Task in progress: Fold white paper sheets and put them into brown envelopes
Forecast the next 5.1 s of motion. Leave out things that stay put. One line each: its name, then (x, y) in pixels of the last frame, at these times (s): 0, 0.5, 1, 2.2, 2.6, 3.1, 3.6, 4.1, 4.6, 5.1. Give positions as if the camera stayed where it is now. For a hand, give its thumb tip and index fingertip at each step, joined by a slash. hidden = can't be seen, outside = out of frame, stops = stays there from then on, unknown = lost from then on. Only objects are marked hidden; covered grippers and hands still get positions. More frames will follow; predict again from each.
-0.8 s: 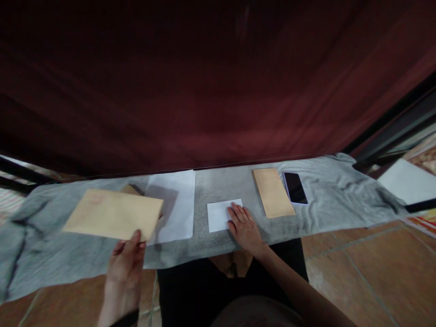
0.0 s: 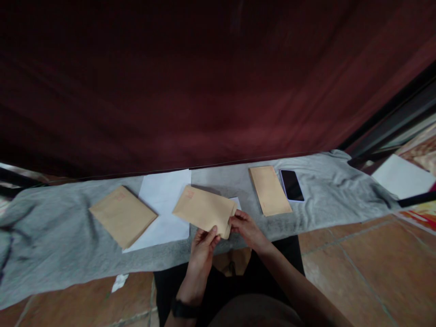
brown envelope: (204, 211) (208, 211) (212, 217) (218, 223) (223, 231) (217, 231) (193, 236) (191, 233) (192, 235) (188, 231)
right hand: (228, 217)/(221, 215) (230, 219)/(225, 216) (236, 217)/(232, 217) unknown

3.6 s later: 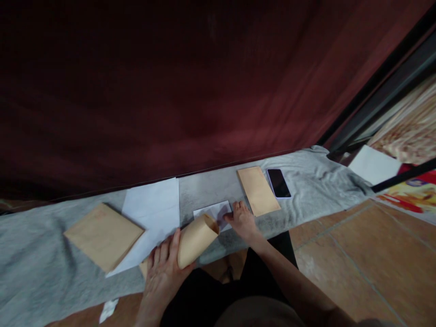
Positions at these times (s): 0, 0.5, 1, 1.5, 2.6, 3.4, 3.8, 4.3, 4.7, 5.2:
folded white paper: (214, 214) (215, 215) (215, 214) (218, 213) (219, 210) (218, 212) (223, 203) (220, 208) (224, 216) (220, 211)
brown envelope: (181, 248) (179, 246) (181, 247) (177, 244) (177, 242) (178, 243) (176, 241) (178, 243) (176, 241) (191, 235)
left hand: (188, 256)/(178, 231) (186, 255)/(177, 230) (188, 258)/(181, 230) (182, 256)/(177, 227) (182, 254)/(177, 223) (182, 254)/(176, 225) (182, 254)/(175, 224) (183, 255)/(176, 225) (183, 253)/(174, 224) (195, 250)/(190, 219)
right hand: (227, 216)/(231, 209) (228, 216)/(231, 209) (228, 216)/(230, 211) (232, 212)/(232, 206) (226, 212)/(228, 203) (235, 208)/(234, 205) (244, 201)/(245, 202) (240, 203)/(241, 204) (239, 212)/(241, 214) (224, 217)/(221, 220)

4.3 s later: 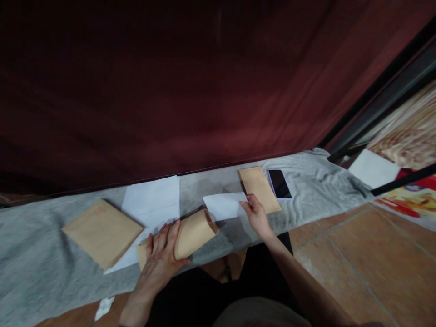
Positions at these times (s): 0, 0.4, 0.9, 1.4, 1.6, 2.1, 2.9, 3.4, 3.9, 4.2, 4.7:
folded white paper: (226, 206) (228, 215) (223, 211) (226, 209) (225, 209) hidden hidden hidden hidden hidden hidden
brown envelope: (178, 241) (177, 239) (192, 234) (197, 233) (198, 232) (199, 231) (199, 229) (208, 203) (213, 210) stops
left hand: (183, 253)/(177, 223) (183, 251)/(175, 222) (195, 249)/(191, 218) (200, 251)/(197, 217) (202, 248)/(201, 216) (202, 247)/(203, 216) (203, 245)/(204, 214) (203, 226)/(190, 216) (212, 228)/(206, 215) (207, 229)/(201, 215) (215, 197)/(213, 185)
right hand: (242, 203)/(243, 204) (240, 212)/(242, 214) (225, 216)/(222, 219) (225, 212)/(222, 218) (222, 215)/(222, 222) (225, 220)/(225, 226) (226, 219)/(228, 212) (231, 216)/(228, 215) unknown

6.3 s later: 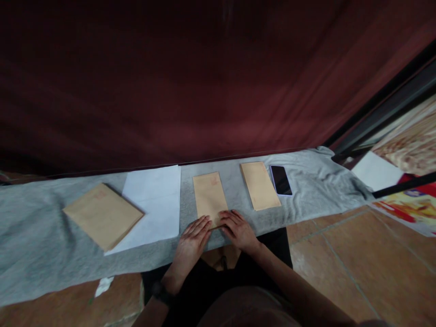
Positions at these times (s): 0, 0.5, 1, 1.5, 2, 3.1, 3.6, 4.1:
brown envelope: (211, 201) (211, 201) (212, 201) (211, 201) (211, 201) (211, 200) (211, 200) (218, 195)
left hand: (209, 234)/(213, 223) (206, 230)/(213, 222) (206, 241)/(212, 225) (204, 244)/(208, 227) (223, 241)/(225, 222) (208, 239)/(207, 224) (211, 220)/(201, 206) (219, 217)/(209, 208)
right hand: (223, 230)/(219, 225) (224, 224)/(219, 223) (212, 244)/(207, 228) (227, 235)/(221, 222) (229, 235)/(223, 222) (226, 235)/(221, 222) (224, 231)/(221, 216) (227, 217)/(224, 224)

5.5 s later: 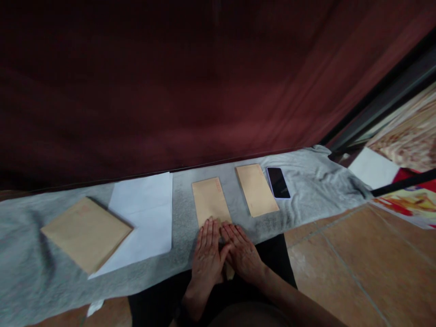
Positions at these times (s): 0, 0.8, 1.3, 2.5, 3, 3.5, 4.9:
left hand: (227, 244)/(218, 223) (223, 209)/(223, 194) (220, 195)/(220, 183) (225, 259)/(223, 234) (220, 261)/(216, 236) (217, 263)/(215, 238) (213, 257)/(211, 238)
right hand: (225, 252)/(221, 231) (232, 248)/(226, 230) (233, 248)/(226, 229) (228, 250)/(223, 232) (220, 256)/(215, 236) (233, 250)/(225, 233) (230, 228)/(227, 220)

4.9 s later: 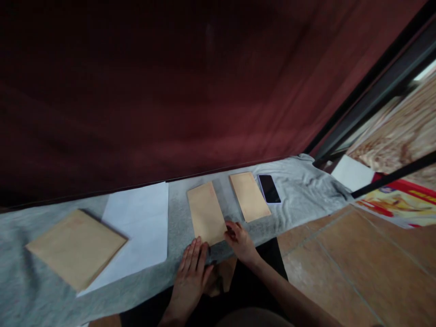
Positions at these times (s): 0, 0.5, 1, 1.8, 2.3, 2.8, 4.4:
brown envelope: (207, 213) (233, 191) (249, 196) stops
white paper sheet: (137, 233) (137, 233) (137, 233) (137, 233) (137, 233) (135, 234) (193, 224)
left hand: (210, 264)/(207, 245) (207, 262)/(208, 244) (208, 261)/(209, 244) (209, 261)/(209, 242) (170, 258)/(151, 246) (156, 264)/(159, 251) (159, 270)/(175, 250)
right hand: (226, 234)/(222, 226) (253, 207)/(252, 203) (267, 208)/(267, 207) (253, 218)/(247, 212) (213, 242)/(207, 229) (213, 242)/(207, 229) (215, 242)/(211, 249)

